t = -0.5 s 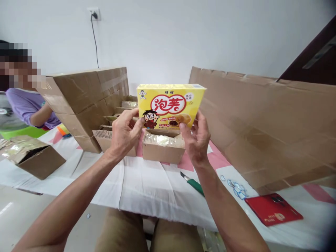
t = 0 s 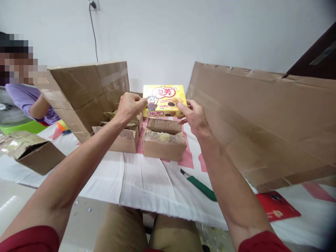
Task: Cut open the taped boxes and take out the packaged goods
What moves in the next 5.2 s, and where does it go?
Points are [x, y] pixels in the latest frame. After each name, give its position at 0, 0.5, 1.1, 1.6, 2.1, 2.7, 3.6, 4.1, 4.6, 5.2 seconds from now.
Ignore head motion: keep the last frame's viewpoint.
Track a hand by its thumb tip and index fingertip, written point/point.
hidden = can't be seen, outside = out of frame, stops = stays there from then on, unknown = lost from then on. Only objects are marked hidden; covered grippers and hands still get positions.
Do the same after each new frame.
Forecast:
yellow snack box: [164, 101] [115, 153] [115, 150] [116, 147] [122, 139] [128, 127] stops
small cardboard box with torn flaps: [164, 141] [164, 141] [164, 141] [164, 141] [164, 141] [164, 141] [164, 143] [150, 166] [146, 165] [148, 163]
strip of clear packing tape: [164, 137] [164, 137] [164, 137] [164, 137] [164, 137] [164, 137] [164, 137] [164, 137] [164, 137] [150, 171]
open cardboard box with raised flaps: [120, 138] [120, 138] [120, 138] [120, 138] [124, 125] [129, 116] stops
open cardboard box with raised flaps: [125, 117] [125, 117] [125, 117] [125, 117] [125, 117] [133, 105] stops
left hand: [144, 103]/[144, 109] [103, 165]/[101, 158] [109, 160]/[105, 157] [119, 153]/[117, 158] [124, 144]/[122, 148] [130, 132]/[129, 134] [149, 142]/[146, 137] [129, 181]/[120, 167] [131, 180]/[119, 166] [140, 169]/[145, 168]
right hand: [175, 103]/[177, 104] [134, 161]/[136, 148] [131, 160]/[131, 158] [131, 165]/[126, 157] [133, 165]/[128, 160] [133, 165]/[128, 162] [183, 148]/[185, 142] [172, 182]/[178, 167] [147, 171]/[149, 167] [151, 169]/[147, 162]

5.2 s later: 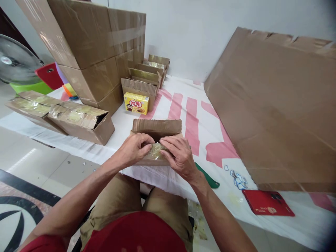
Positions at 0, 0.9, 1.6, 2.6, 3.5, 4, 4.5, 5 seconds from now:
strip of clear packing tape: [156, 150] [156, 141] [151, 143] [156, 149] [156, 148] [157, 150] [168, 137] [199, 137]
left hand: [149, 146]/[154, 146] [144, 142]/[146, 139] [142, 147]/[142, 136] [149, 152]/[154, 141] [150, 157]/[154, 141] [151, 159]/[158, 144] [155, 157]/[159, 151] [163, 148]/[159, 152]
right hand: [160, 149]/[156, 141] [170, 139]/[167, 138] [157, 150]/[153, 151] [162, 152]/[160, 156] [159, 157]/[155, 160] [171, 145]/[168, 149] [179, 136]/[175, 138] [167, 150]/[167, 137]

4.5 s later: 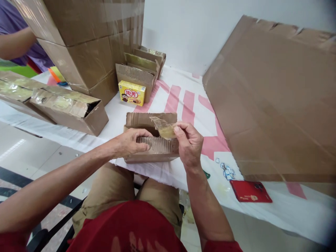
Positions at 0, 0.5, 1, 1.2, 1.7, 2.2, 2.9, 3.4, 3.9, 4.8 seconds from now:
strip of clear packing tape: [165, 129] [199, 130] [240, 131] [219, 134] [178, 163] [161, 186] [159, 182] [174, 202] hidden hidden
left hand: [151, 147]/[155, 142] [159, 139]/[154, 143] [157, 138]/[150, 142] [173, 136]/[168, 127] [174, 172]/[171, 164] [155, 170]/[155, 173] [156, 187]/[154, 162] [167, 200]/[169, 175] [141, 188]/[147, 182] [132, 153]/[125, 139]
right hand: [176, 127]/[172, 128] [163, 141]/[164, 127] [238, 129]/[233, 130] [221, 134]/[218, 133] [185, 162]/[182, 163] [169, 176]/[157, 173] [170, 183]/[157, 181] [183, 208]/[181, 194] [223, 225]/[219, 218] [176, 147]/[173, 132]

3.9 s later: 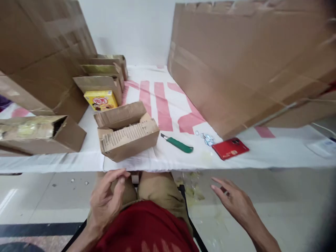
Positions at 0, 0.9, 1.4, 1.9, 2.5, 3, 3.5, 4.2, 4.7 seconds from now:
small cardboard box with torn flaps: [128, 132] [128, 131] [120, 117] [96, 105] [88, 105] stops
small taped cardboard box: [43, 135] [43, 135] [43, 135] [43, 135] [43, 133] [106, 140] [133, 139] [133, 138] [128, 137]
green utility knife: [177, 143] [177, 143] [177, 143] [177, 143] [177, 143] [175, 142] [172, 140] [146, 125] [133, 132]
left hand: [123, 177]/[126, 170] [111, 153]/[97, 142] [105, 133]/[96, 127] [108, 120]/[94, 113] [44, 150]/[27, 147] [59, 151]/[42, 145] [107, 139]/[101, 130] [108, 129]/[110, 127] [107, 131]/[111, 130]
right hand: [211, 183]/[209, 179] [146, 132]/[141, 120] [131, 121]/[138, 101] [109, 114]/[116, 100] [56, 144]/[52, 111] [126, 143]/[112, 120] [173, 138]/[174, 133] [151, 126]/[144, 124] [146, 131]/[140, 134]

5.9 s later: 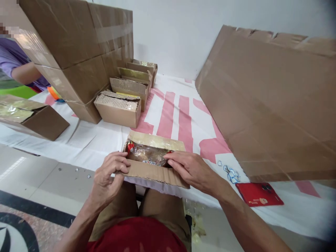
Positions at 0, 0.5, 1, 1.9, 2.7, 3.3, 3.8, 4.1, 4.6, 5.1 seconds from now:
small taped cardboard box: [155, 160] [151, 156] [154, 152] [171, 149] stops
green utility knife: [199, 169] [204, 175] stops
red and clear rice cracker bag: [149, 154] [149, 154] [147, 150] [183, 122] [191, 68] hidden [149, 61] [154, 45] [87, 124] [114, 121]
left hand: [121, 169]/[126, 174] [121, 171]/[121, 159] unknown
right hand: [171, 160]/[163, 159] [162, 150]/[160, 138] [162, 149]/[157, 147] [221, 111]/[213, 107] unknown

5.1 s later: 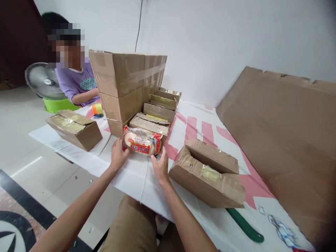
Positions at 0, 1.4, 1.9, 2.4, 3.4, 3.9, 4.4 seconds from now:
small cardboard box with torn flaps: [150, 126] [160, 113] stops
small taped cardboard box: [208, 175] [208, 175] [208, 175] [213, 179] [151, 130] stops
small taped cardboard box: [75, 130] [75, 130] [75, 130] [75, 130] [75, 130] [81, 129] [125, 157]
red and clear rice cracker bag: [142, 141] [155, 122] [156, 118] stops
open cardboard box with raised flaps: [160, 112] [167, 102] stops
open cardboard box with raised flaps: [163, 102] [170, 94] stops
left hand: [129, 149]/[124, 138] [159, 136]/[158, 124] [185, 175]/[173, 153] [188, 178]/[178, 163] [130, 140]/[125, 133] [62, 117]/[58, 118] [102, 153]/[100, 149]
right hand: [153, 155]/[161, 145] [151, 173]/[148, 164] [263, 184]/[266, 173] [236, 205]/[232, 186] [164, 141]/[166, 131] [106, 141]/[109, 127] [144, 167]/[146, 148]

